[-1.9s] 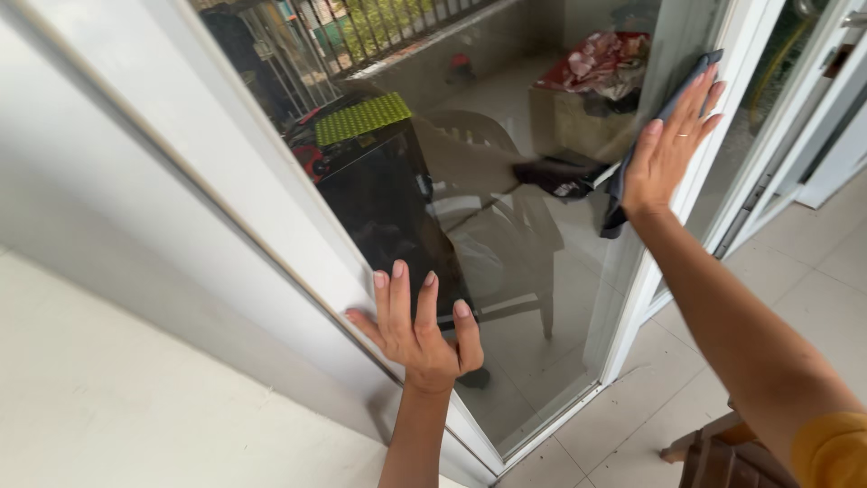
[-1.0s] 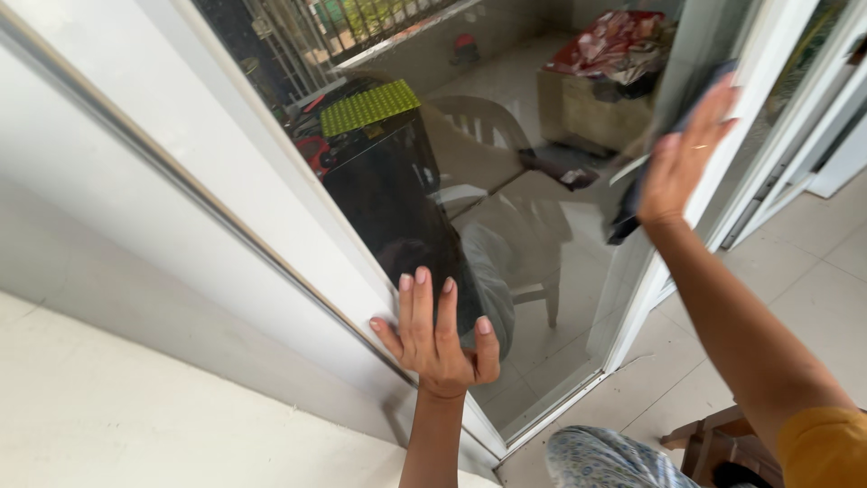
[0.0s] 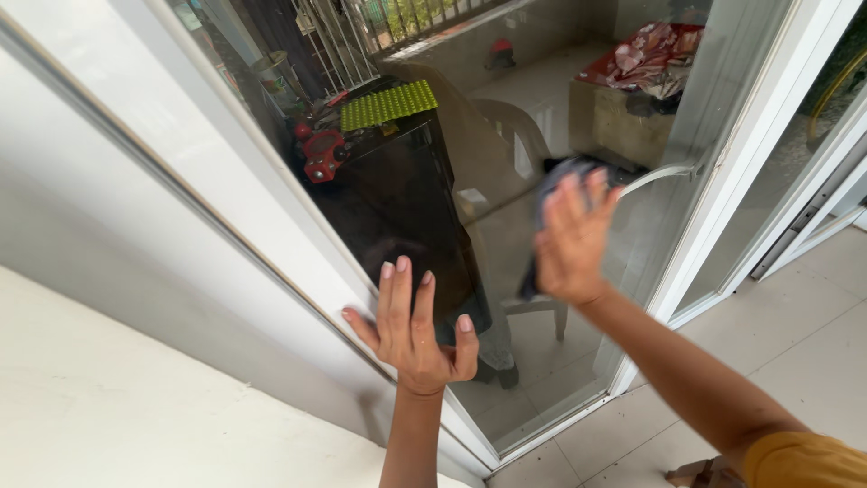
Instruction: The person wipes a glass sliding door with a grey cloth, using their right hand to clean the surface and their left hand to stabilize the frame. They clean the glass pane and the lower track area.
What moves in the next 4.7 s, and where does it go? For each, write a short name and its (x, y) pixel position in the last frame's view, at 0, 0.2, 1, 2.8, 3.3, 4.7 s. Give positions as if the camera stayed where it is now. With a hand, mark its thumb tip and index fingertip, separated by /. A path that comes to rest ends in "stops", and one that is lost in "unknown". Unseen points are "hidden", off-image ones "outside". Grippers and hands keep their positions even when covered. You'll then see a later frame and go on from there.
grey cleaning cloth: (558, 214) (672, 169) (571, 134) hidden (609, 214) (692, 135)
left hand: (457, 315)/(425, 273) (444, 305)/(413, 263) (372, 297)/(306, 269) (349, 317)/(295, 284) (336, 311)/(283, 277) (337, 316)/(284, 277)
right hand: (547, 232)/(554, 194) (672, 159)/(711, 112) (544, 154)/(562, 76) unknown

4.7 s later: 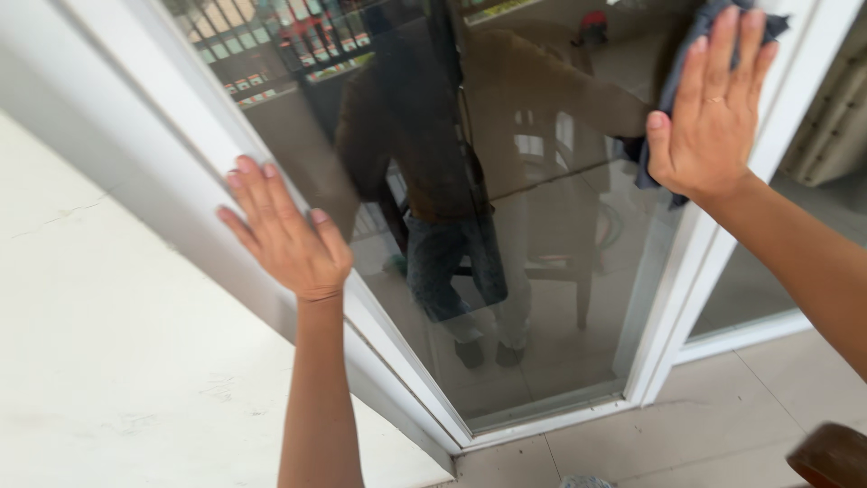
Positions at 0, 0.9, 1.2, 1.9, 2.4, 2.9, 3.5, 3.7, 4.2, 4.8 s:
grey cleaning cloth: (694, 88) (300, 124) (455, 117) (664, 93) (344, 133) (384, 257) (560, 123) (684, 98) (660, 161) (369, 52)
left hand: (308, 209)/(264, 164) (285, 226)/(250, 182) (289, 225)/(249, 183) (279, 222)/(248, 176) (290, 221)/(268, 175) (303, 221)/(274, 181) (335, 211)/(259, 182) (328, 211)/(257, 175) (329, 210)/(262, 177) (342, 222)/(282, 178)
right hand: (659, 115)/(700, 36) (308, 189)/(271, 135) (438, 170)/(430, 108) (636, 105)/(689, 37) (344, 193)/(321, 136) (397, 286)/(361, 271) (534, 163)/(538, 104) (647, 107)/(670, 41) (634, 188)/(649, 146) (372, 104)/(354, 35)

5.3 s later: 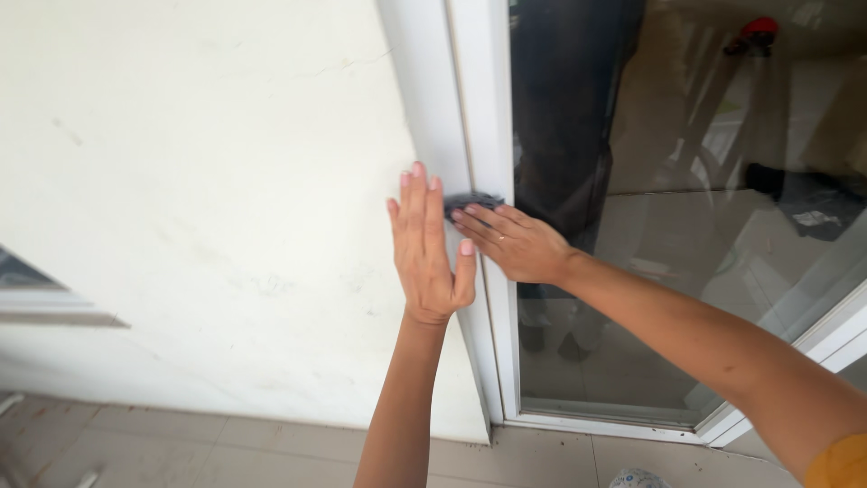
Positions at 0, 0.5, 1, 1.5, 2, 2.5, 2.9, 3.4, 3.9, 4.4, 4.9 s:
grey cleaning cloth: (473, 207) (479, 106) (471, 126) (550, 123) outside outside outside outside (747, 44) (573, 107) outside
left hand: (461, 239)/(431, 183) (453, 230)/(428, 181) (463, 237)/(448, 185) (487, 231)/(471, 179) (643, 198)/(644, 140) (743, 168)/(759, 104) (712, 194)/(731, 140) (636, 200)/(657, 150) (508, 170)/(483, 124) (500, 178)/(496, 139) (468, 180)/(465, 142)
right hand: (488, 234)/(458, 210) (453, 107)/(451, 47) (459, 166)/(449, 119) (529, 158)/(525, 102) outside outside outside outside (668, 110)/(740, 16) (556, 170)/(559, 109) outside

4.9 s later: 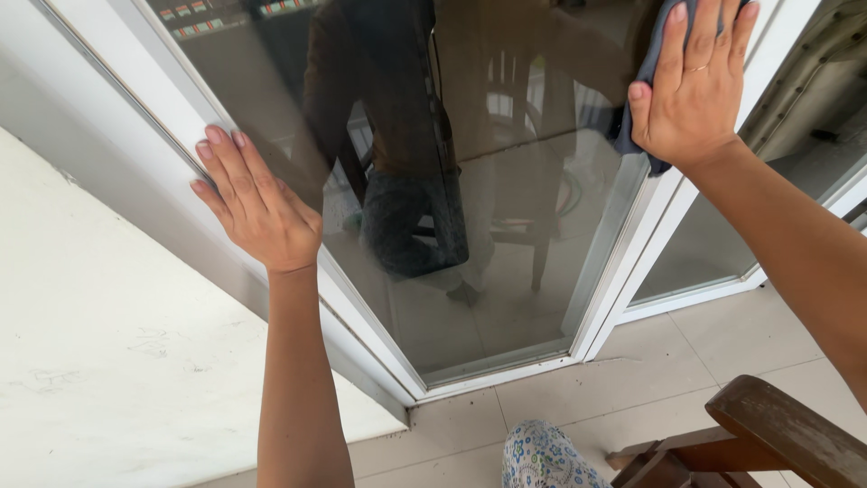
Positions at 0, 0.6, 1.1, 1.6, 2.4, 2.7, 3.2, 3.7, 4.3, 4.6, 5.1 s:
grey cleaning cloth: (664, 68) (372, 79) (402, 79) (716, 37) (300, 65) (456, 60) (705, 89) (365, 216) (637, 155) (638, 159) (685, 180)
left hand: (257, 177)/(234, 133) (283, 167)/(262, 115) (282, 171)/(258, 121) (282, 173)/(257, 129) (310, 178)/(282, 129) (294, 175)/(270, 129) (284, 176)/(263, 134) (284, 176)/(266, 128) (274, 175)/(253, 128) (278, 175)/(245, 128) (599, 221)/(591, 199)
right hand: (641, 83)/(678, 9) (374, 119)/(368, 38) (391, 104)/(370, 27) (681, 42)/outside (304, 130)/(256, 59) (443, 74)/outside (665, 106)/(719, 35) (362, 265)/(348, 226) (605, 185)/(612, 146) (662, 177)/(628, 141) (705, 156)/(690, 137)

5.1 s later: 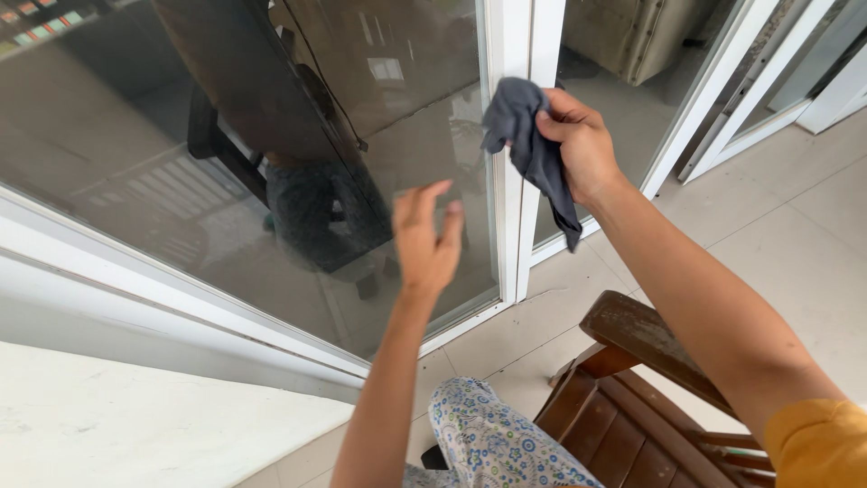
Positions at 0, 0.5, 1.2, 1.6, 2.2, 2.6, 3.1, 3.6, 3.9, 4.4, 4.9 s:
grey cleaning cloth: (528, 142) (501, 147) (520, 183) (498, 191) (482, 223) (586, 211) (541, 177) (528, 173) (534, 177) (551, 192) (561, 185)
left hand: (458, 202)/(447, 180) (495, 155)/(480, 165) (479, 186)/(467, 125) (493, 175)/(477, 177) (475, 226)/(472, 212) (487, 248)/(501, 211) (484, 203)/(504, 168) (474, 207)/(494, 185) (490, 222)/(507, 199) (513, 214)/(530, 201) (513, 221)/(528, 211)
right hand: (540, 115)/(522, 98) (529, 136)/(513, 125) (531, 160)/(510, 149) (550, 144)/(528, 128) (472, 252)/(480, 207) (583, 209)/(619, 192) (533, 190)/(565, 159) (502, 189)/(546, 167) (500, 194)/(539, 178) (523, 207)/(561, 188) (544, 196)/(571, 180)

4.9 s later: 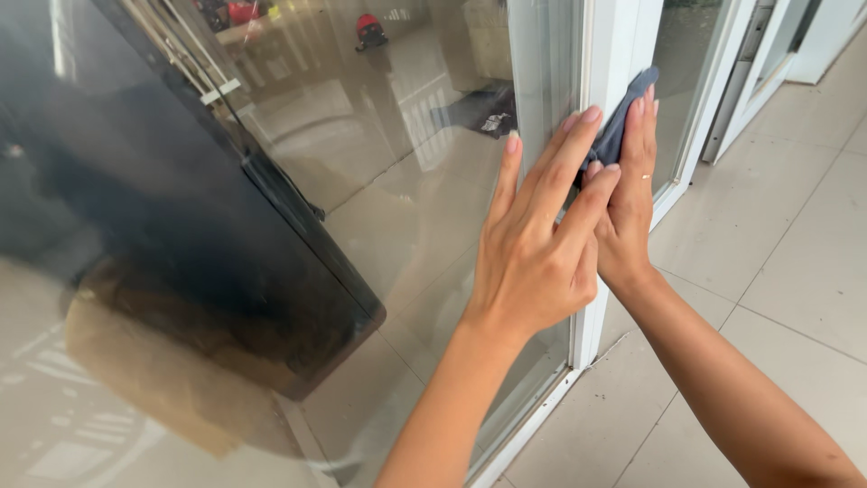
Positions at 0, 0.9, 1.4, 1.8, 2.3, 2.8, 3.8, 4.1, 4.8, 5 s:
grey cleaning cloth: (618, 125) (363, 273) (265, 323) (488, 129) (175, 322) (504, 198) (439, 313) (531, 204) (525, 184) (357, 361)
left hand: (581, 206)/(615, 166) (302, 391)/(277, 357) outside/(143, 465) outside/(126, 478) outside outside (289, 486)/outside outside outside outside
right hand: (589, 161)/(637, 106) (362, 322)/(327, 286) (266, 411)/(207, 374) (472, 155)/(509, 95) (198, 405)/(115, 360) (482, 234)/(522, 185) (440, 346)/(415, 323) (519, 220)/(543, 175) (512, 220)/(538, 169) (360, 418)/(322, 396)

